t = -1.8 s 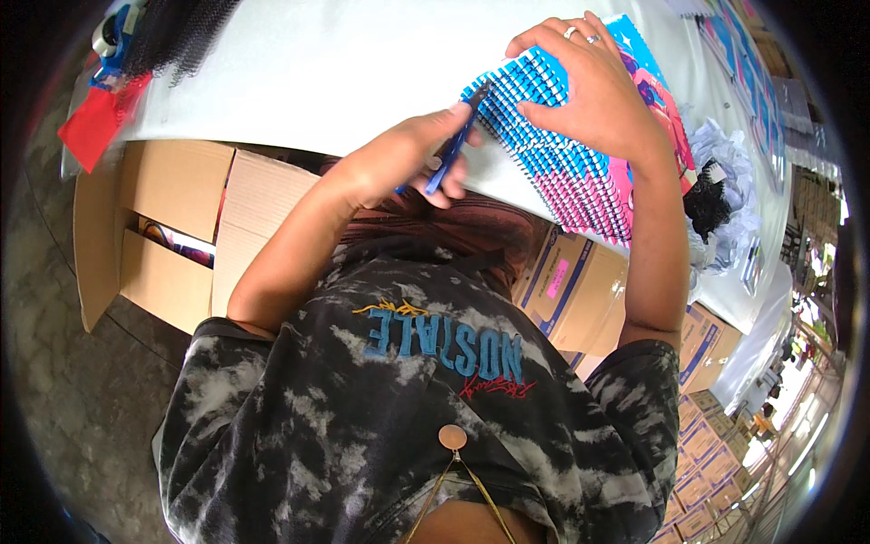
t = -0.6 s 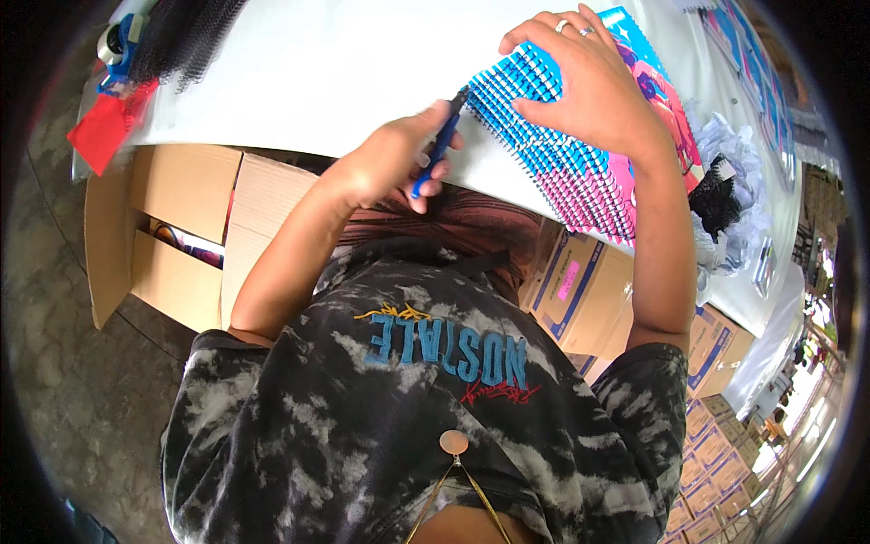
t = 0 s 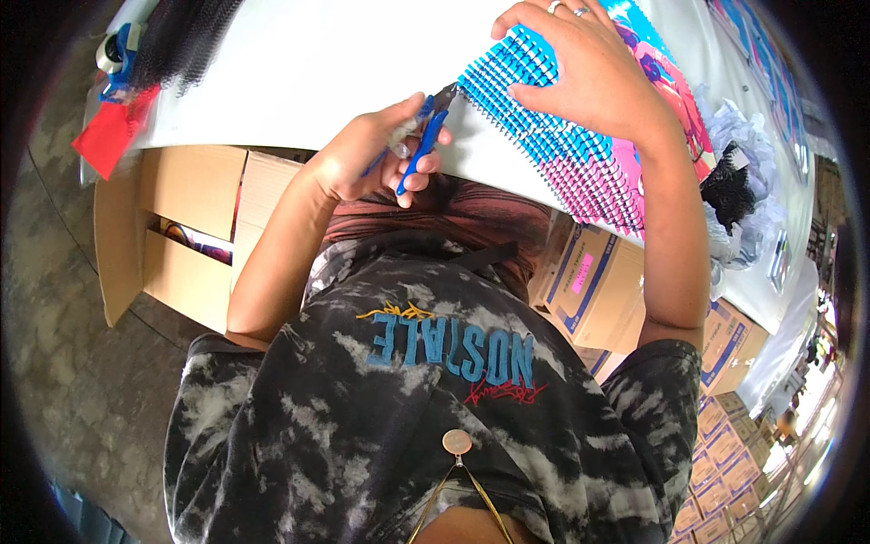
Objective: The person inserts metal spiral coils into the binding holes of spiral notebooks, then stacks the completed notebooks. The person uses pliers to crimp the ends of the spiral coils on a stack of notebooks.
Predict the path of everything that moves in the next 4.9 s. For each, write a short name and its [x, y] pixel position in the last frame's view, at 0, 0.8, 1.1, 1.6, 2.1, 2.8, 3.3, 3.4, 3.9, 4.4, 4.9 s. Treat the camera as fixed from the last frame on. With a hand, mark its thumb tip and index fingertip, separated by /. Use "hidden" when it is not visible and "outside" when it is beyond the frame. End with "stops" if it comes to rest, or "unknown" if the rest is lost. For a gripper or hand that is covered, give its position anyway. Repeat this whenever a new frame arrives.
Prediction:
blue-handled pliers: [424, 136] [430, 134] [427, 104] [327, 54] stops
stack of pink and blue spiral notebooks: [587, 118] [592, 121] [598, 116] [596, 102] [570, 44] [552, 41] [555, 50] [560, 49] [565, 46] [567, 46] [555, 51]
left hand: [421, 97]/[453, 150] [423, 96]/[443, 139] [422, 121]/[401, 117] [499, 133]/[464, 95] outside [385, 42]/[380, 19] outside/[477, 3] [480, 3]/[494, 8] [409, 11]/[431, 34] [412, 0]/[432, 36] [363, 5]/[395, 21]
right hand: [527, 88]/[515, 36] [528, 90]/[515, 34] [528, 88]/[521, 25] [674, 58]/[651, 60] [680, 88]/[603, 51] [706, 74]/[645, 39] [679, 154]/[609, 99] [665, 156]/[608, 104] [636, 156]/[668, 116] [651, 172]/[666, 122] [628, 173]/[634, 127]

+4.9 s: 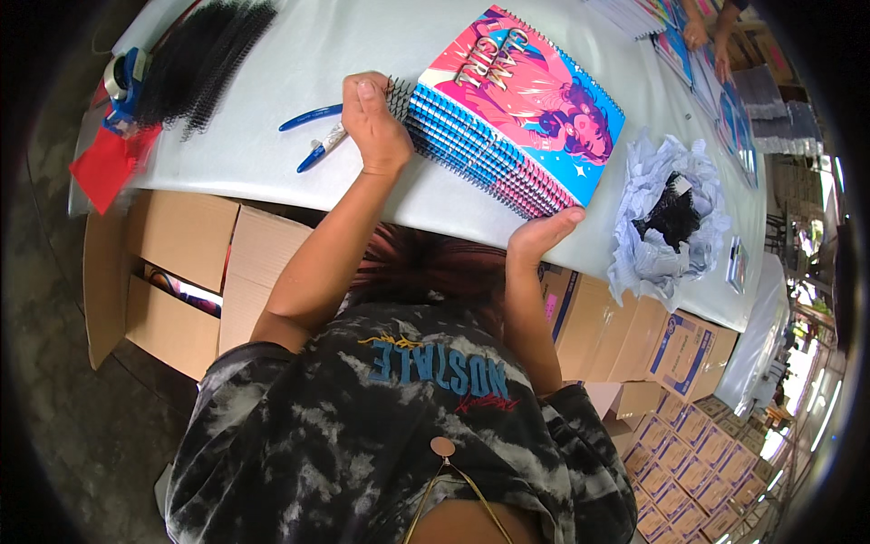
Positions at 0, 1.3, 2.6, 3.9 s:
blue-handled pliers: [318, 132] [318, 132] [397, 192] [395, 180]
bunch of black coil end pieces: hidden [404, 106] [416, 121] [426, 100]
left hand: [362, 78]/[383, 92] [359, 110]/[338, 81] [412, 161]/[448, 185] [400, 145]/[447, 173]
right hand: [577, 215]/[582, 173] [632, 178]/[699, 177] [403, 124]/[400, 119] [404, 109]/[406, 98]

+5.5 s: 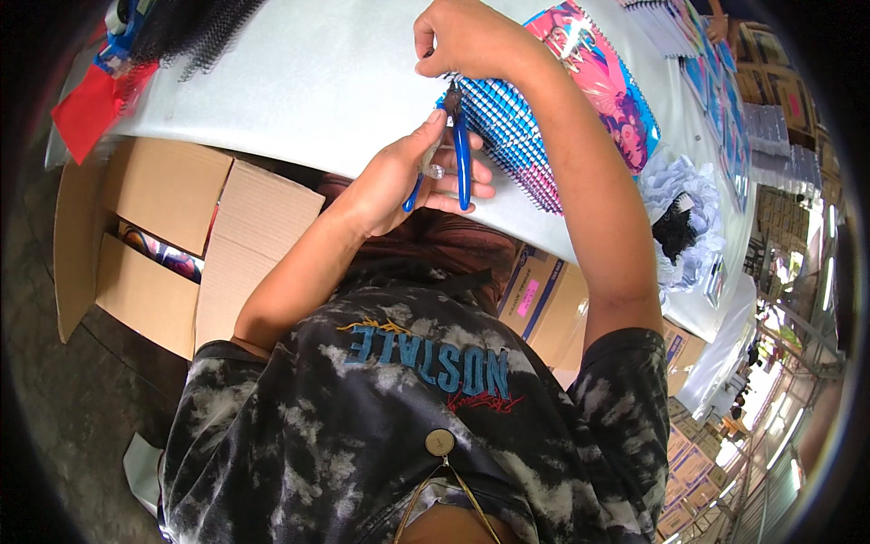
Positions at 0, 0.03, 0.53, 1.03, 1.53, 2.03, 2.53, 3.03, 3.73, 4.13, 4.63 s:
blue-handled pliers: [450, 143] [451, 140] [450, 143] [463, 143] [463, 138] [453, 133] [420, 153] [431, 152] [453, 101] [449, 129] [441, 137]
bunch of black coil end pieces: [453, 75] [453, 75] [452, 71] [451, 63] [447, 52] [442, 42] [734, 194] hidden hidden hidden hidden
left hand: [431, 105]/[478, 144] [431, 104]/[478, 142] [437, 108]/[476, 150] [441, 103]/[486, 147] [447, 99]/[496, 147] [439, 97]/[481, 143] [408, 125]/[447, 153] [408, 117]/[458, 145] [462, 110]/[446, 128] [443, 106]/[458, 135] [426, 104]/[474, 148]
right hand: [432, 65]/[432, 55] [431, 66]/[432, 55] [428, 60]/[430, 48] [422, 48]/[425, 40] [421, 37]/[427, 33] [415, 18]/[424, 17] [749, 176]/[749, 182] [677, 141]/[682, 125] [505, 88]/[504, 64] [503, 93]/[504, 65] [504, 99]/[505, 61]

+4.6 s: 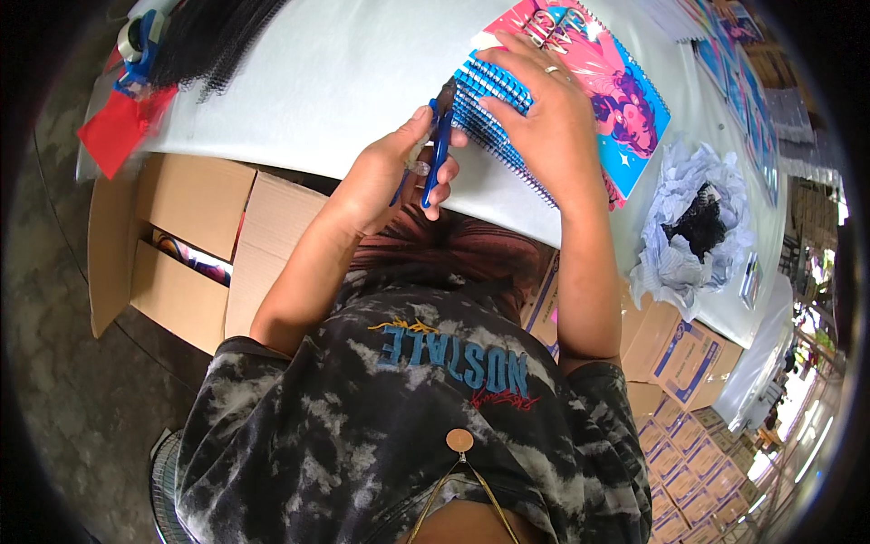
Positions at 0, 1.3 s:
left hand: [417, 107]/[471, 146] [438, 131]/[437, 148]
right hand: [495, 95]/[489, 57] [480, 106]/[485, 49]

